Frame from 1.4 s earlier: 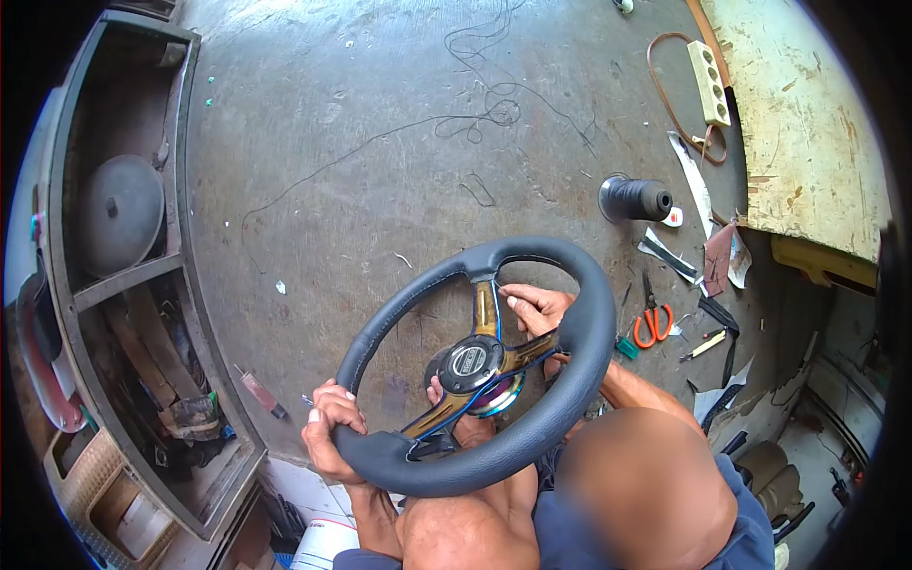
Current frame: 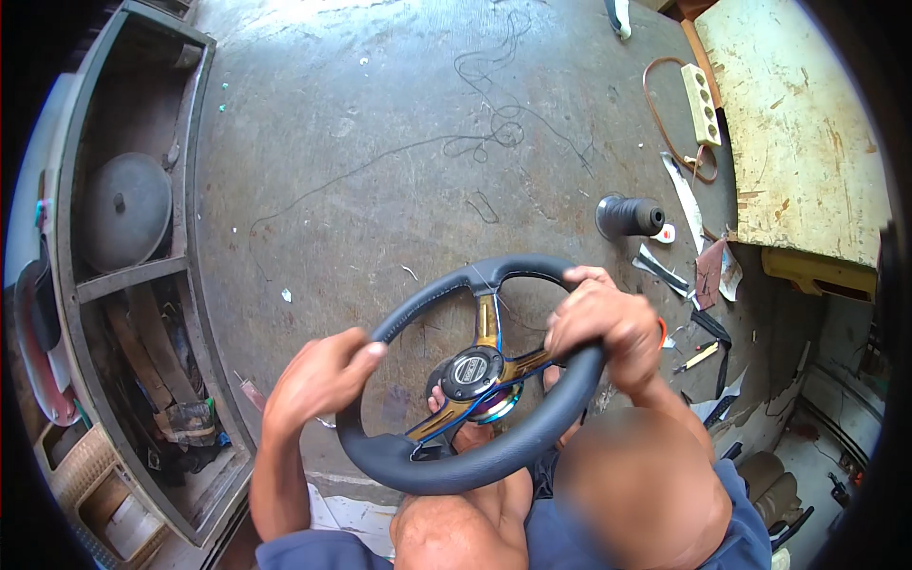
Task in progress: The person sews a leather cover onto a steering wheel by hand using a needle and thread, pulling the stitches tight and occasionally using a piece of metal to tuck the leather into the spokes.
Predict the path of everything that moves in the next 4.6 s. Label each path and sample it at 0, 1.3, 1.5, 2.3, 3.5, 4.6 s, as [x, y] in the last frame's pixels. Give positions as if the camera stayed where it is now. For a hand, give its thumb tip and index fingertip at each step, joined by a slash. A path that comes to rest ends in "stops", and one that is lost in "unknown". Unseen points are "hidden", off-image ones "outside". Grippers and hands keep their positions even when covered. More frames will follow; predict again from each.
left hand: [379, 348]/[363, 363] [452, 284]/[453, 252] [466, 292]/[464, 263] [357, 194]/[360, 189] [154, 243]/[150, 246] [434, 234]/[432, 229]
right hand: [613, 324]/[569, 336] [586, 314]/[571, 346] [573, 305]/[562, 339] [580, 331]/[564, 356] [583, 322]/[564, 351] [577, 328]/[568, 351]

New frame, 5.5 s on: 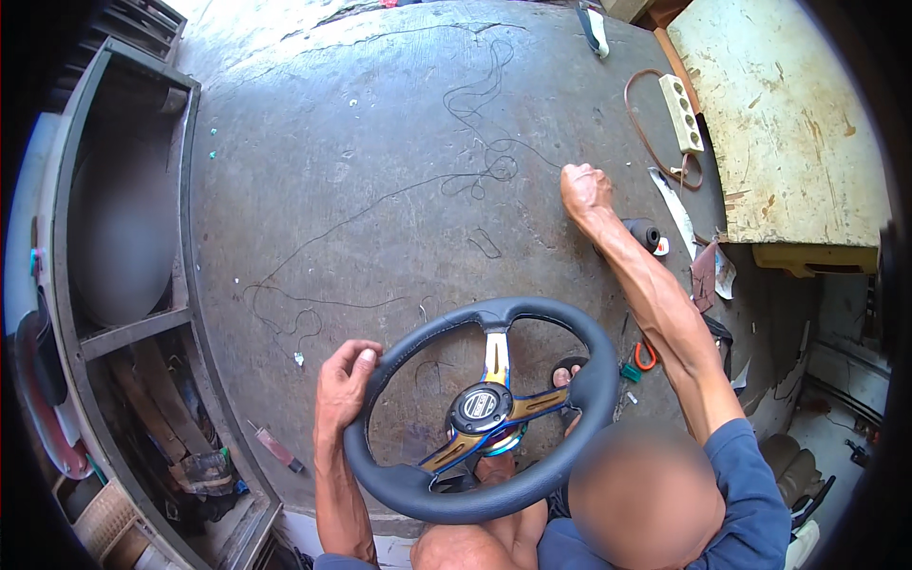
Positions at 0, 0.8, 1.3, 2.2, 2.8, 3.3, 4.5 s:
leather-covered steering wheel: [480, 408] [499, 403] [517, 384] [525, 371] [526, 369] [522, 366] [484, 402]
sewing needle: hidden hidden [471, 341] [480, 331] [481, 329] hidden [501, 315]
long black thread: [385, 198] [399, 195] [442, 181] [451, 176] [450, 176] [445, 176] [429, 178]
left hand: [368, 349]/[377, 349] [456, 335]/[446, 294] [445, 351]/[445, 347] [464, 343]/[463, 335] [458, 339]/[468, 331] [464, 340]/[471, 332] [477, 325]/[474, 317]
right hand: [575, 175]/[575, 181] [479, 317]/[477, 303] [600, 328]/[583, 313] [589, 322]/[573, 322] [590, 321]/[572, 320] [590, 318]/[572, 322] [617, 299]/[612, 283]

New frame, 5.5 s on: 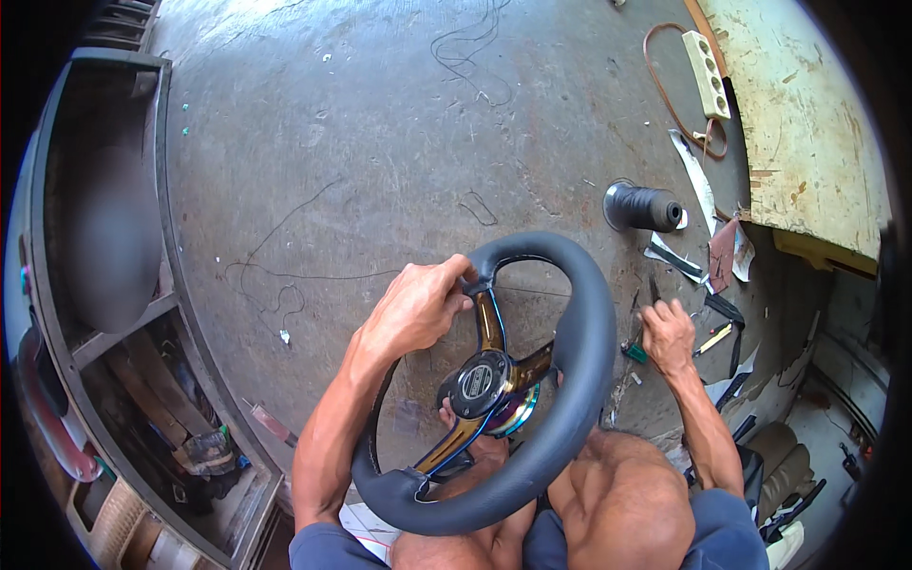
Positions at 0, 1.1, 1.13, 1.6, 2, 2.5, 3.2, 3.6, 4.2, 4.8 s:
long black thread: [335, 276] [326, 263] [328, 263] [327, 264] [328, 264] [330, 262] [329, 265] [332, 264] [342, 269] [379, 260]
left hand: [463, 301]/[464, 279] [441, 267]/[436, 251] [443, 268]/[438, 252] [459, 260]/[452, 243] [451, 265]/[444, 250] [455, 276]/[454, 255] [486, 256]/[482, 255] [501, 237]/[500, 239] [463, 235]/[465, 220] [482, 308]/[494, 300]
right hand: [642, 318]/[644, 316] [731, 330]/[731, 326] [734, 332]/[735, 326] [511, 295]/[508, 264] [641, 276]/[633, 285] [659, 272]/[655, 276] [678, 260]/[673, 263] [682, 260]/[679, 262] [670, 283]/[675, 261] [643, 294]/[640, 279]

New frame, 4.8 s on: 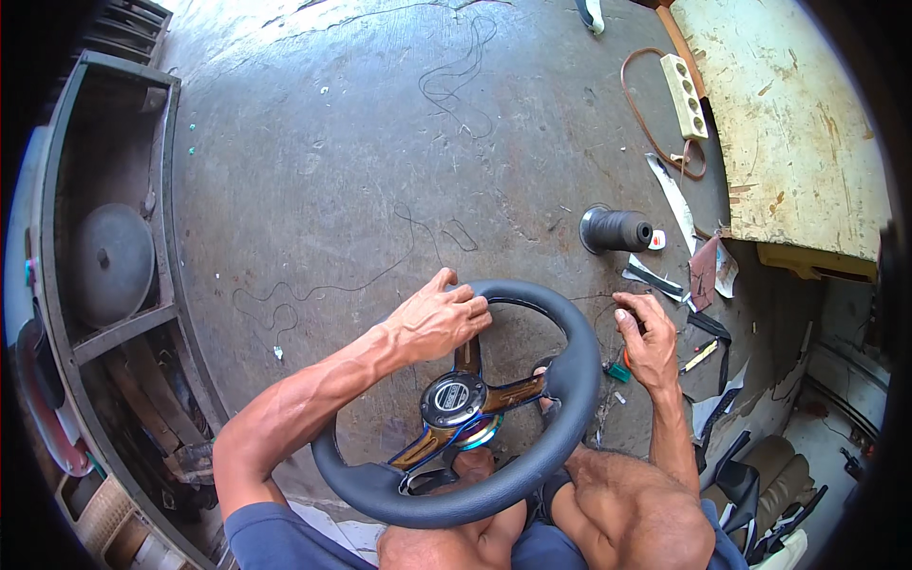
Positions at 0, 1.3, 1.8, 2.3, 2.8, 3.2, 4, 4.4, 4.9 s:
long black thread: [370, 281] [361, 266] [369, 260] stops
left hand: [466, 328]/[478, 321] [474, 335]/[473, 339] [495, 346]/[496, 341] [489, 327]/[489, 334] [490, 332]/[487, 327] [496, 334]/[494, 335] [492, 325]/[491, 334] [491, 331]/[487, 335] [496, 339]/[490, 338]
right hand: [621, 313]/[619, 299] [527, 331]/[520, 333] [506, 339]/[504, 335] [497, 338]/[497, 328] [499, 340]/[497, 338] [503, 341]/[502, 335] [505, 345]/[504, 330] [503, 346]/[504, 336] [544, 364]/[543, 350]

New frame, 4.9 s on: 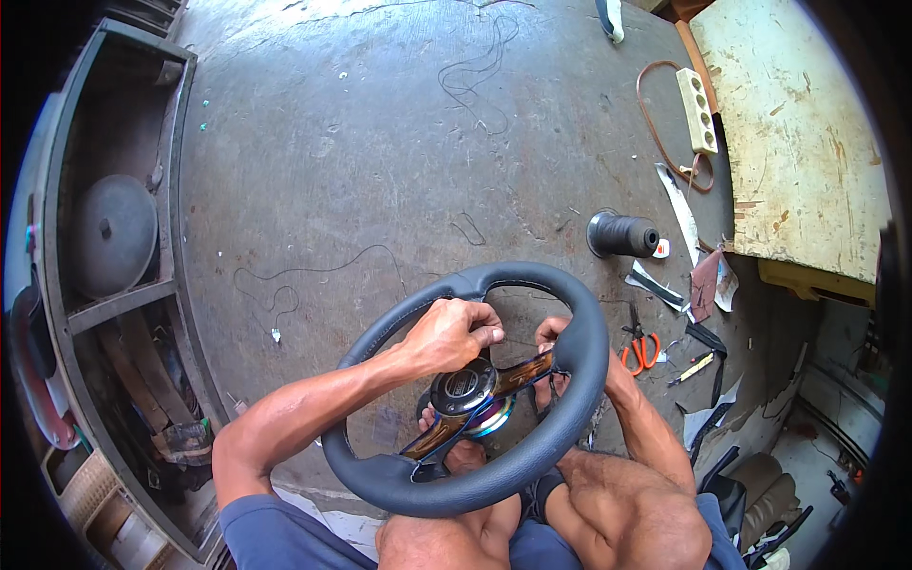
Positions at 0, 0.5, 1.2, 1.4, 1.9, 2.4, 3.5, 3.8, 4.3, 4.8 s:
left hand: [497, 335]/[490, 333] [490, 326]/[485, 325] [499, 310]/[511, 309] [501, 322]/[519, 307] [500, 322]/[498, 315] [496, 319]/[501, 315] [494, 307]/[489, 308] [506, 318]/[512, 312] [507, 327]/[500, 331] [506, 337]/[496, 329]
right hand: [542, 363]/[541, 349] [564, 365]/[565, 345] [538, 361]/[543, 345] [518, 378]/[524, 361] [526, 317]/[523, 316] [564, 303]/[565, 299] [533, 319]/[528, 317] [502, 344]/[506, 337] [513, 334]/[514, 321] [509, 340]/[512, 334]

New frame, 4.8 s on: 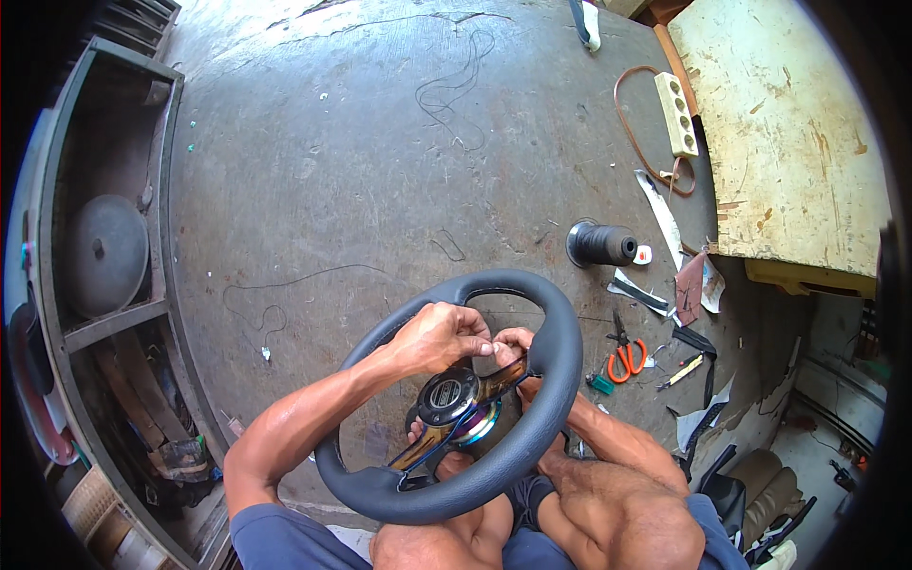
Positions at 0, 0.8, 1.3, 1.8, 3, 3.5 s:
left hand: [492, 349]/[482, 341] [491, 339]/[489, 340] [492, 336]/[487, 336] [494, 344]/[487, 347] [493, 333]/[490, 329] [491, 329]/[487, 331]
right hand: [496, 351]/[499, 346] [498, 345]/[499, 335] [500, 355]/[498, 338] [519, 356]/[513, 349] [522, 341]/[518, 333] [537, 348]/[534, 330]

